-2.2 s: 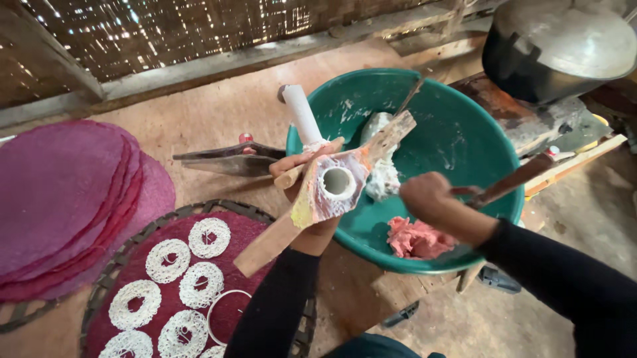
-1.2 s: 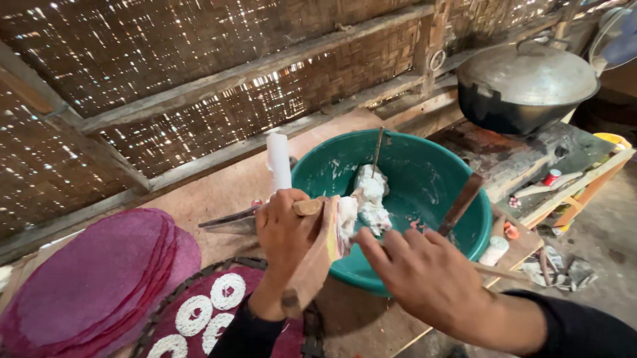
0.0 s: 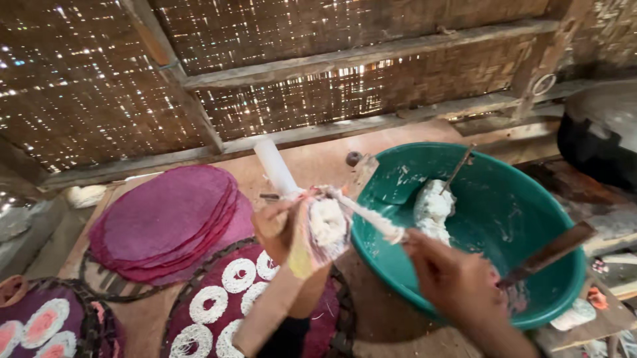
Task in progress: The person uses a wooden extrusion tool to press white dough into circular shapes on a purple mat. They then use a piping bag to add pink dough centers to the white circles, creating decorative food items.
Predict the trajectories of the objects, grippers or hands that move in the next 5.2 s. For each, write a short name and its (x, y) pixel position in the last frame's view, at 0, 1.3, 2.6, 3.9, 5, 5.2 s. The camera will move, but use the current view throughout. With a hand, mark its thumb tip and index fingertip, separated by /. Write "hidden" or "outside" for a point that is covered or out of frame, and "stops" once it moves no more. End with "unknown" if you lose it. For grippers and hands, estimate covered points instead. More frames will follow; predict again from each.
light wooden press half with brass barrel: (320, 227) (172, 310) (233, 349) (289, 211) (342, 324) (284, 337)
light wooden handle with white plunger: (287, 191) (292, 309) (328, 304) (312, 219) (382, 346) (326, 334)
wooden-handled dough spatula: (396, 235) (469, 222) stops
woven tray with purple mat and white dough rings: (249, 308) (249, 308) (249, 308) (263, 334) (273, 311) (273, 311)
left hand: (300, 197)/(308, 193) (222, 275)/(232, 259) (270, 348)/(249, 333) outside (152, 342)/(146, 316) (111, 308)/(135, 261)
right hand: (413, 251)/(414, 234) (350, 272)/(307, 313) (320, 343)/(331, 265) (315, 260)/(307, 255) outside outside

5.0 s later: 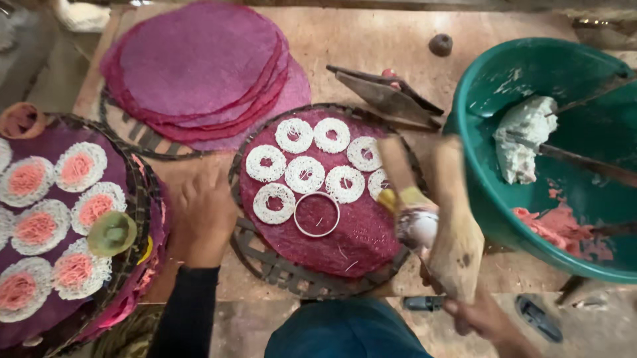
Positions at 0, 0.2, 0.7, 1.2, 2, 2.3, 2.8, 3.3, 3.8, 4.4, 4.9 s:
light wooden press half with brass barrel: (416, 221) (364, 220) (315, 186) (296, 191) (290, 187) (294, 200) (336, 185) (234, 209) (249, 203) (308, 203) (450, 188)
light wooden handle with white plunger: (458, 249) (414, 228) (346, 165) (326, 176) (317, 175) (317, 185) (384, 178) (242, 173) (258, 172) (350, 188) (499, 194)
white plastic ring mold: (317, 215) (317, 215) (317, 215) (317, 215) (317, 215) (317, 214) (318, 214) (319, 213) (352, 205) (358, 197) (367, 187)
left hand: (227, 193)/(221, 167) (242, 150)/(244, 102) (192, 132)/(239, 93) (212, 142)/(228, 136) (215, 138)/(226, 143) (214, 147)/(227, 148) (336, 205)/(335, 158) (277, 195)/(264, 176) (295, 195)/(268, 167) (350, 207)/(341, 175) (390, 273)/(388, 249)
right hand: (450, 306)/(442, 280) (441, 295)/(426, 262) (390, 169)/(383, 207) (360, 178)/(366, 207) (343, 180)/(375, 203) (341, 186)/(374, 215) (428, 178)/(409, 209) (315, 234)/(327, 190) (345, 224)/(361, 178) (449, 197)/(431, 169) (461, 247)/(456, 223)

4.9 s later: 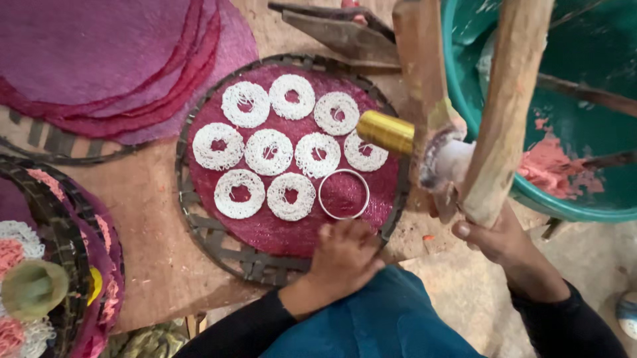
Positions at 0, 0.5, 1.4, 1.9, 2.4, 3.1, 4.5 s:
light wooden press half with brass barrel: (436, 159) (398, 165) (371, 181) (328, 221) (306, 217) (307, 210) (204, 262)
light wooden handle with white plunger: (495, 159) (446, 169) (417, 187) (364, 203) (335, 200) (337, 193) (216, 222)
white plastic ring mold: (343, 194) (343, 194) (314, 216) (311, 219) (311, 219) (311, 219) (319, 214)
woven tray with purple mat and white dough rings: (294, 169) (290, 168) (281, 162) stops
left hand: (382, 262)/(376, 237) (341, 280)/(345, 266) (328, 246)/(327, 217) (145, 155)/(228, 121) (194, 164)/(216, 184) (207, 158)/(223, 181) (247, 229)/(212, 210)
right hand: (458, 230)/(447, 197) (432, 232)/(417, 203) (414, 244)/(404, 217) (418, 207)/(402, 229) (366, 195)/(378, 215) (362, 196)/(402, 211) (314, 239)/(314, 184)

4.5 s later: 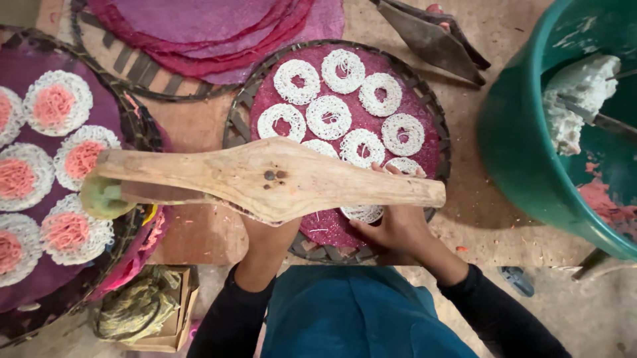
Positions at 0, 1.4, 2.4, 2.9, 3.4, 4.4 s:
light wooden press half with brass barrel: (254, 214) (387, 259) (537, 144) (609, 88) (620, 95) outside
light wooden handle with white plunger: (274, 179) (456, 293) outside outside outside outside
wooden-handled dough spatula: (602, 121) (602, 121) outside outside (599, 153) outside
white plastic ring mold: (363, 202) hidden (336, 190) stops
left hand: (301, 194)/(272, 167) (398, 255)/(407, 230) (628, 133)/(603, 104) outside outside outside
right hand: (355, 223)/(371, 170) outside/(603, 92) outside outside (575, 123)/(575, 118) outside

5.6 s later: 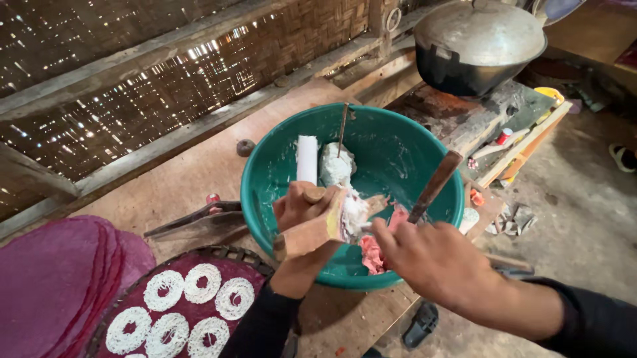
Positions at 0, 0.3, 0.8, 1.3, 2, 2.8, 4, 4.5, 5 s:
light wooden press half with brass barrel: (343, 217) (310, 200) (303, 204) (101, 310) outside outside outside outside outside
light wooden handle with white plunger: (310, 187) (289, 181) (275, 184) (232, 216) outside outside outside outside outside
wooden-handled dough spatula: (498, 262) (436, 235) (370, 242) (418, 185) (392, 184) stops
left hand: (353, 209)/(339, 188) (335, 198)/(313, 181) (322, 186)/(304, 172) (142, 276)/(141, 236) outside outside outside outside outside
right hand: (407, 248)/(386, 222) (445, 256)/(444, 234) (375, 253)/(374, 239) (380, 194)/(381, 194) (280, 310)/(259, 318) outside outside outside outside

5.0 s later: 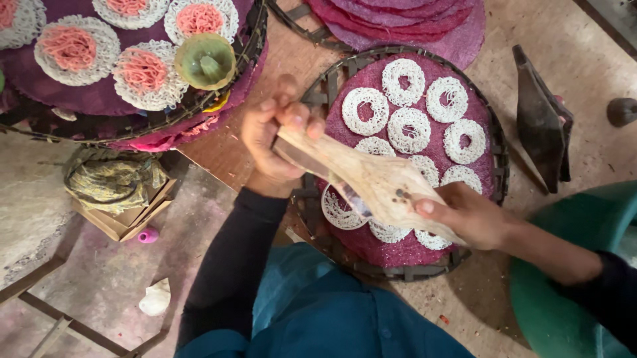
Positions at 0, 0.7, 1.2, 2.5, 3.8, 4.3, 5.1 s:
light wooden press half with brass barrel: (353, 199) (423, 184) (283, 111) outside (384, 4) stops
light wooden handle with white plunger: (393, 192) (476, 187) (366, 80) outside hidden hidden hidden
white plastic ring mold: (344, 206) (344, 206) (345, 205) (463, 51) (444, 59) stops
dark wooden press with red barrel: (542, 119) (542, 119) (542, 119) (542, 119) (394, 202) (364, 197) (406, 211)
left hand: (268, 102)/(282, 98) (347, 120)/(354, 88) (395, 127)/(362, 68) outside (329, 66)/(388, 127) (286, 102)/(300, 139) (361, 109)/(372, 150)
right hand: (419, 205)/(428, 223) (507, 213)/(473, 222) (371, 245)/(365, 176) (491, 56)/(548, 26) (457, 228)/(421, 248) (401, 206)/(403, 237) (459, 227)/(444, 262)

